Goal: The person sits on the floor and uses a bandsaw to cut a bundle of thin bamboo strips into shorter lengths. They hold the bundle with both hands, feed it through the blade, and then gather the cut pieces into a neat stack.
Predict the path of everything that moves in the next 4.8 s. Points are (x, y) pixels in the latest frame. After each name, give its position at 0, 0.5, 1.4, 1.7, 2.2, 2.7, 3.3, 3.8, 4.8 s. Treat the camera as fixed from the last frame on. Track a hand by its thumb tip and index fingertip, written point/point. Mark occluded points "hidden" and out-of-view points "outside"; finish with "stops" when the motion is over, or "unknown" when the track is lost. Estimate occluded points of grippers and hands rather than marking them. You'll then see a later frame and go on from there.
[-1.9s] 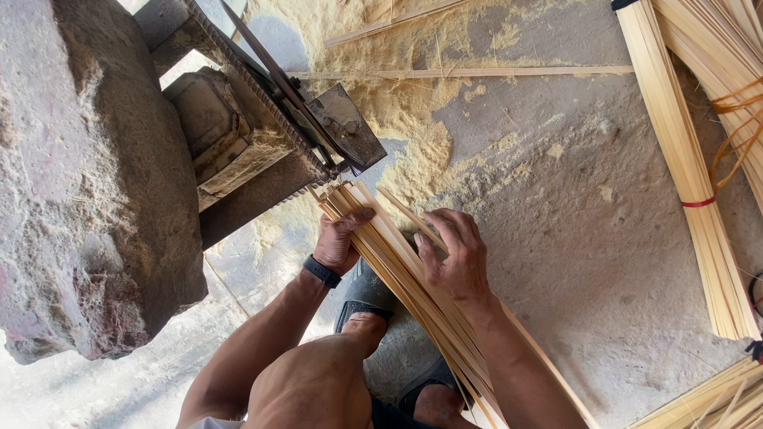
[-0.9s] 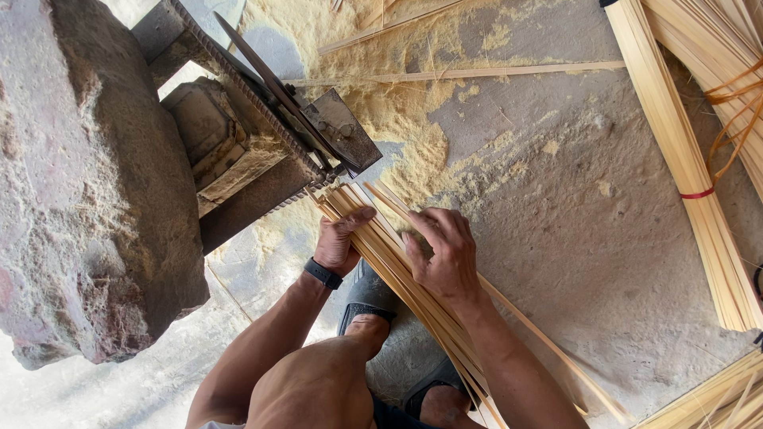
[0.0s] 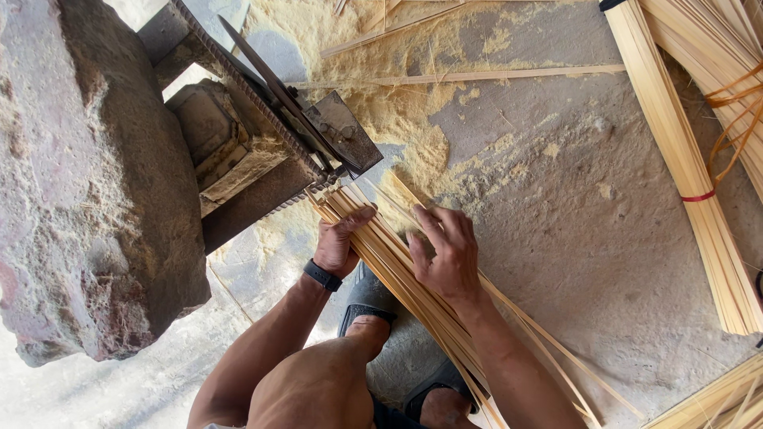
right hand: (418, 232)/(424, 215) (394, 226)/(397, 218) (406, 241)/(404, 228) (424, 256)/(426, 259) (384, 213)/(391, 220) (373, 201)/(380, 205) (414, 247)/(419, 232) (409, 264)/(408, 254) (379, 211)/(382, 198)

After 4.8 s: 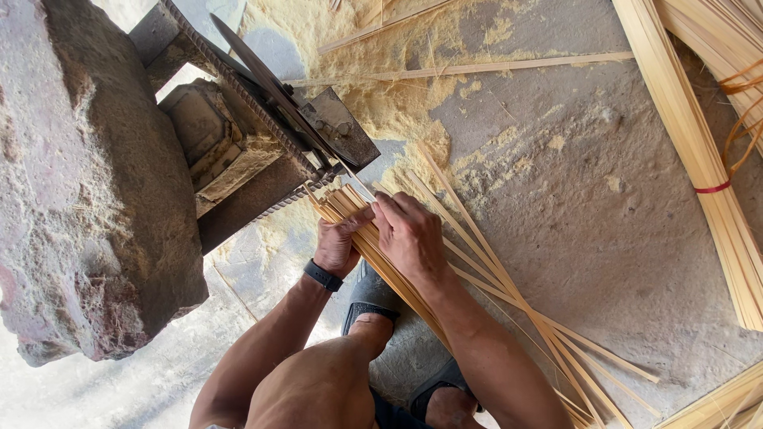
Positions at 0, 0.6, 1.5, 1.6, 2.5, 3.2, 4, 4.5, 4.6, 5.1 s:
single thin bamboo strip: hidden hidden hidden hidden hidden hidden (473, 294) (533, 256) stops
right hand: (378, 208)/(381, 195) (404, 224)/(406, 222) (405, 242)/(405, 234) (410, 240)/(409, 224) (373, 201)/(378, 197) (409, 236)/(408, 225) (376, 202)/(379, 206) (388, 214)/(390, 205) (375, 202)/(376, 197) (407, 242)/(407, 229)

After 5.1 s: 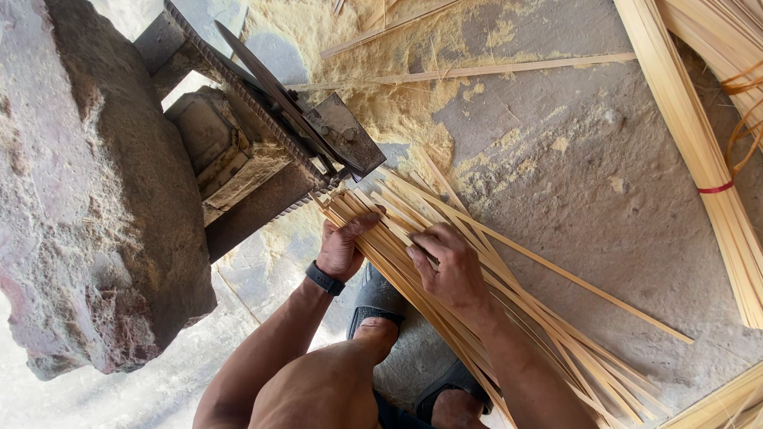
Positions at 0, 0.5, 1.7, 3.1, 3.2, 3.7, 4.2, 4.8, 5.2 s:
left hand: (367, 223)/(374, 213) (362, 227)/(362, 197) (368, 222)/(369, 208) (370, 219)/(367, 201) (365, 225)/(369, 202) (374, 216)/(369, 204) (365, 226)/(370, 210) (361, 226)/(359, 205) (364, 220)/(364, 208)
right hand: (413, 247)/(413, 234) (375, 202)/(377, 189) (392, 211)/(395, 212) (390, 214)/(392, 203) (376, 203)/(378, 192) (414, 245)/(413, 238) (381, 204)/(383, 198) (414, 229)/(413, 236) unknown

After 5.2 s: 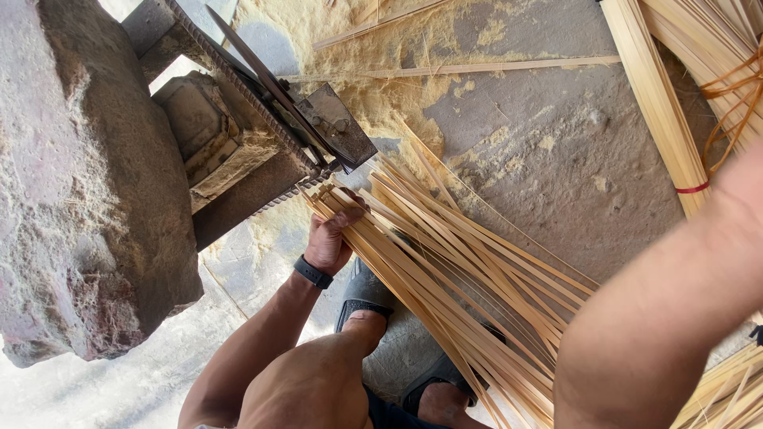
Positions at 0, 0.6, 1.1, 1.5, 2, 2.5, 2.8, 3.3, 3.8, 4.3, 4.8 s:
bundle of thin bamboo strips: (408, 286) (399, 287) (397, 287) stops

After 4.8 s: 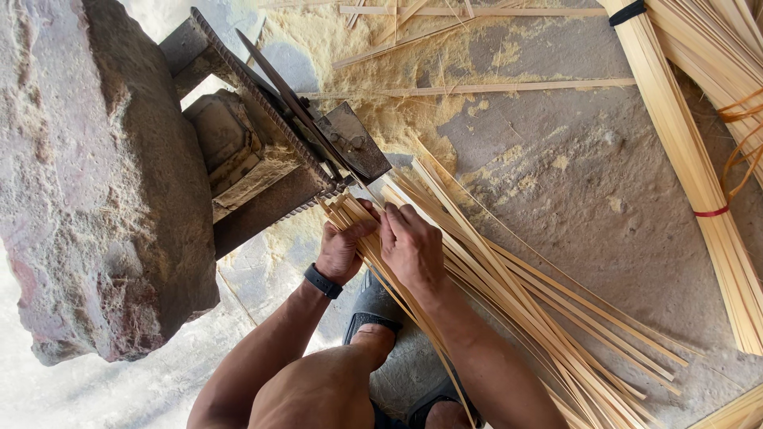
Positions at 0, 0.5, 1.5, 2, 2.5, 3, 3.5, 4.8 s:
right hand: (385, 218)/(388, 208) (416, 250)/(420, 237) (383, 213)/(386, 213) (420, 243)/(422, 232) (379, 213)/(382, 205) (407, 232)/(408, 221) (413, 228)/(417, 217) (395, 227)/(396, 212)

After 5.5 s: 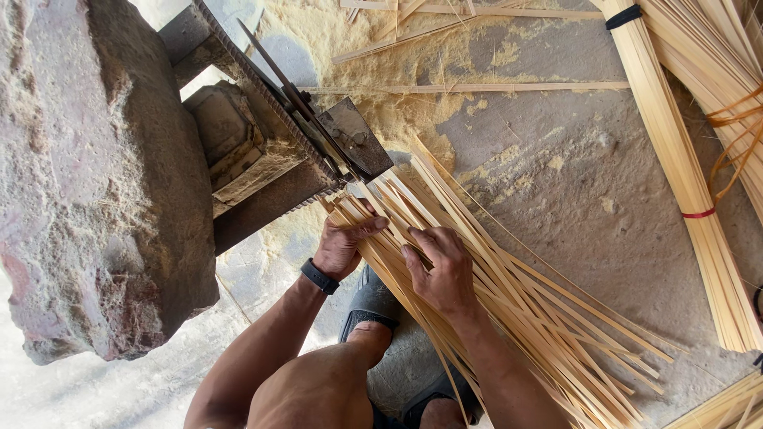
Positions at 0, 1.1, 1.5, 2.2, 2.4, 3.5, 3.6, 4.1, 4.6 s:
thin curved bamboo strip: hidden hidden hidden hidden (482, 305) (541, 251) stops
left hand: (378, 225)/(373, 212) (367, 215)/(372, 209) (371, 216)/(372, 205) (374, 227)/(377, 216) (362, 220)/(371, 213) (372, 216)/(374, 205) (368, 224)/(371, 206) stops
right hand: (407, 249)/(414, 232) (399, 224)/(401, 211) (412, 225)/(415, 210) (411, 252)/(412, 242) (407, 242)/(409, 230) (407, 229)/(408, 220) (397, 218)/(398, 209) (425, 232)/(429, 220) (411, 227)/(413, 215)

